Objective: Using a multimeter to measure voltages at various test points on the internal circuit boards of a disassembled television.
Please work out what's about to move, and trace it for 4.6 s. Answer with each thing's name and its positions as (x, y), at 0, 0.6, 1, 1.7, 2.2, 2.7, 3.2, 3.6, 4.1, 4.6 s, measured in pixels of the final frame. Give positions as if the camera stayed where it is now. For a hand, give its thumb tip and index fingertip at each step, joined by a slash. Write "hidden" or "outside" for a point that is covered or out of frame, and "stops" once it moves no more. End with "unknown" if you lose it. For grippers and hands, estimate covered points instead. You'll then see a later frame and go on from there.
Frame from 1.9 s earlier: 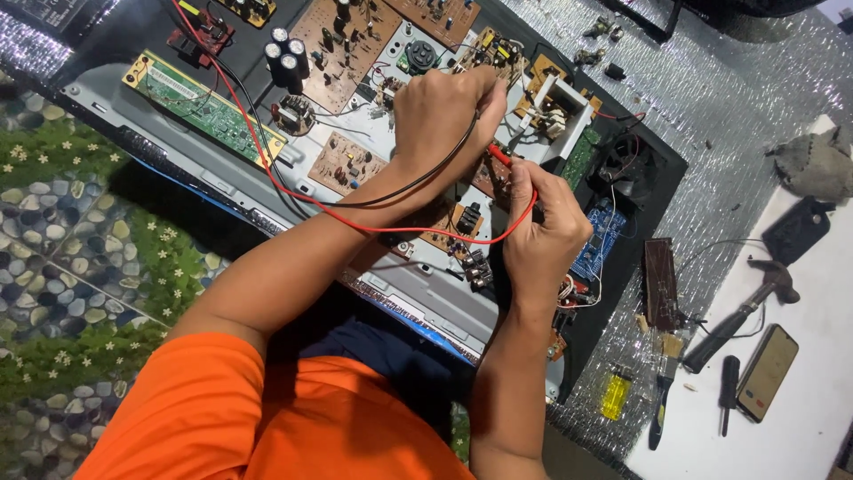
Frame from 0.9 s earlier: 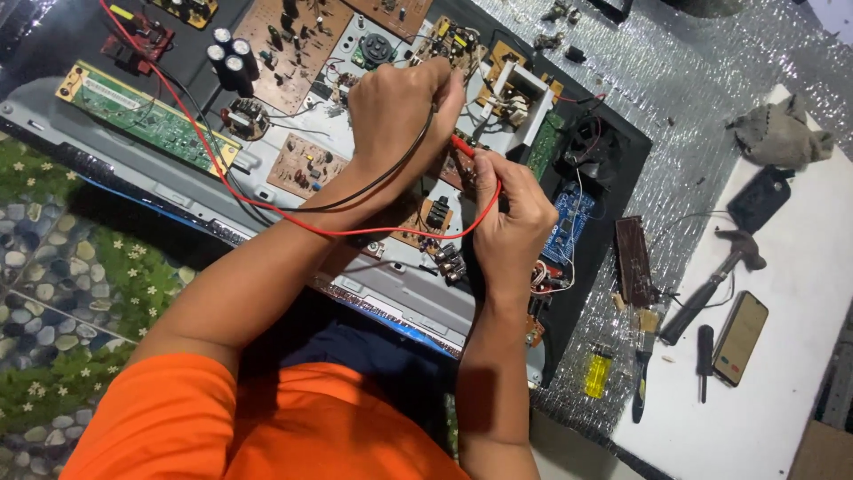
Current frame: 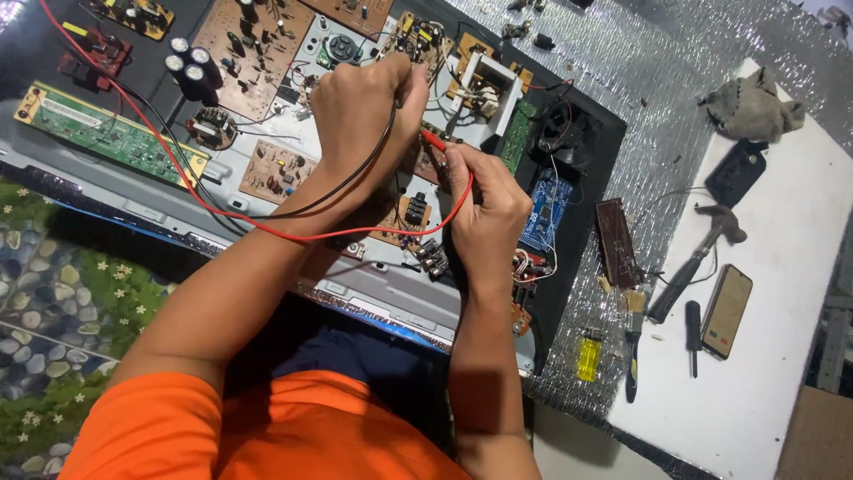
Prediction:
black multimeter probe with lead: (399, 97) (392, 96) (384, 86) (391, 89) stops
left hand: (416, 67)/(398, 97) (412, 69)/(395, 96) (400, 55)/(390, 80) (405, 62)/(392, 94) (407, 65)/(396, 96) (410, 69)/(393, 101) (409, 68)/(391, 99) (404, 66)/(388, 95) (405, 65)/(389, 93) (403, 62)/(389, 87)

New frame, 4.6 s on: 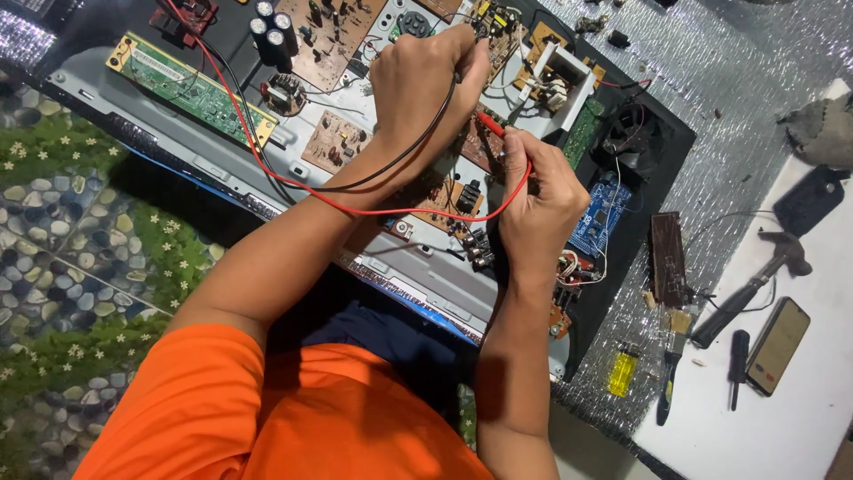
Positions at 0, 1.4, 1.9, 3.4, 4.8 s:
red multimeter probe with lead: (496, 127) (493, 129) (491, 128) (490, 128) (474, 142)
black multimeter probe with lead: (458, 72) (449, 71) (451, 72) (428, 83) (428, 95)
left hand: (480, 43)/(460, 67) (471, 38)/(450, 66) (471, 42)/(449, 71) (458, 44)/(432, 84) (453, 64)/(430, 106)
right hand: (512, 140)/(514, 131) (511, 142)/(513, 132) (509, 143)/(510, 132) (496, 154)/(506, 136) (491, 153)/(491, 141)

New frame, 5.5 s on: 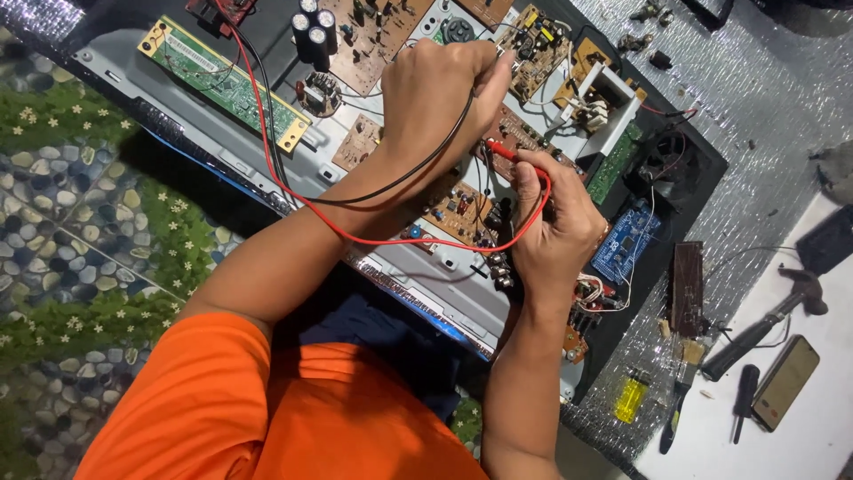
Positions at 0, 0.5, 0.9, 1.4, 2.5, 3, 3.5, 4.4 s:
red multimeter probe with lead: (507, 152) (508, 152) (509, 151) (510, 150) (524, 134) (514, 133) stops
black multimeter probe with lead: (476, 88) (474, 86) (477, 86) (479, 88) (494, 99) (497, 106) stops
left hand: (505, 53)/(480, 89) (520, 52)/(479, 99) (516, 47)/(485, 92) (515, 50)/(488, 90) (511, 58)/(491, 118) (509, 68)/(496, 105) (506, 73)/(490, 114) (510, 72)/(491, 117)
right hand: (522, 165)/(524, 153) (524, 166)/(526, 154) (527, 166)/(527, 153) (527, 165)/(529, 153) (536, 118)/(533, 125) (528, 111)/(526, 124) (524, 116)/(520, 126) (521, 117)/(520, 125)

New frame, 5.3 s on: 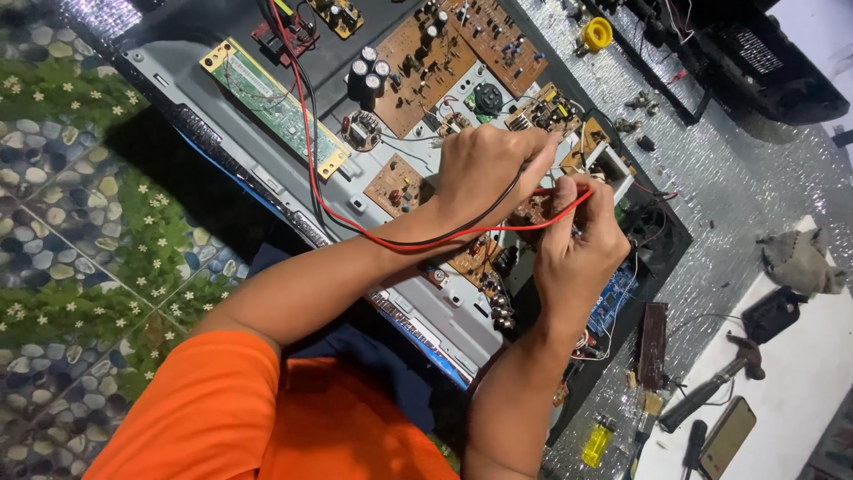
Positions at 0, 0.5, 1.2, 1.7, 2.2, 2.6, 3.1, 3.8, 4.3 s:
black multimeter probe with lead: (525, 161) (532, 166) (533, 167) (527, 170) (528, 171) (530, 176) stops
left hand: (552, 133)/(518, 175) (555, 138)/(525, 173) (553, 138)/(524, 176) (553, 138)/(526, 174) (552, 144)/(534, 165) (556, 151)/(533, 170) stops

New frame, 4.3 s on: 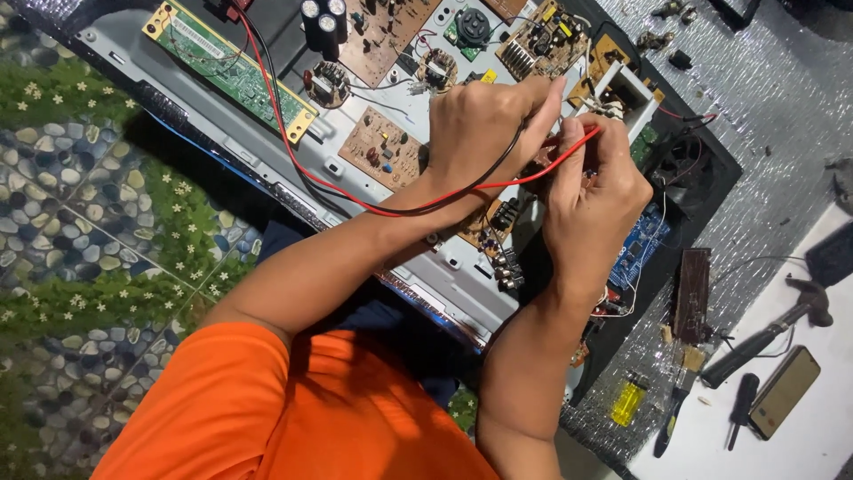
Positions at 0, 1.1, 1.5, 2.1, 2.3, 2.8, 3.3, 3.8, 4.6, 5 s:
red multimeter probe with lead: (557, 139) (557, 137) (558, 136) (561, 141) (565, 146) (577, 155) stops
black multimeter probe with lead: (525, 123) (523, 122) (524, 122) (524, 123) (525, 124) (527, 126) (528, 128) (543, 135) (550, 143) (547, 141)
left hand: (557, 83)/(535, 107) (556, 82)/(536, 106) (555, 84)/(532, 112) (559, 87)/(537, 115) (557, 85)/(537, 111) (558, 88)/(536, 122) (560, 89)/(538, 121) (577, 102)/(557, 122) (588, 110)/(558, 128) (581, 107)/(560, 121)
right hand: (574, 124)/(570, 129) (575, 124)/(570, 127) (575, 123)/(571, 129) (581, 125)/(576, 129) (589, 129)/(584, 134) (606, 136)/(604, 141) (614, 141)/(611, 142) (605, 140)/(602, 143) stops

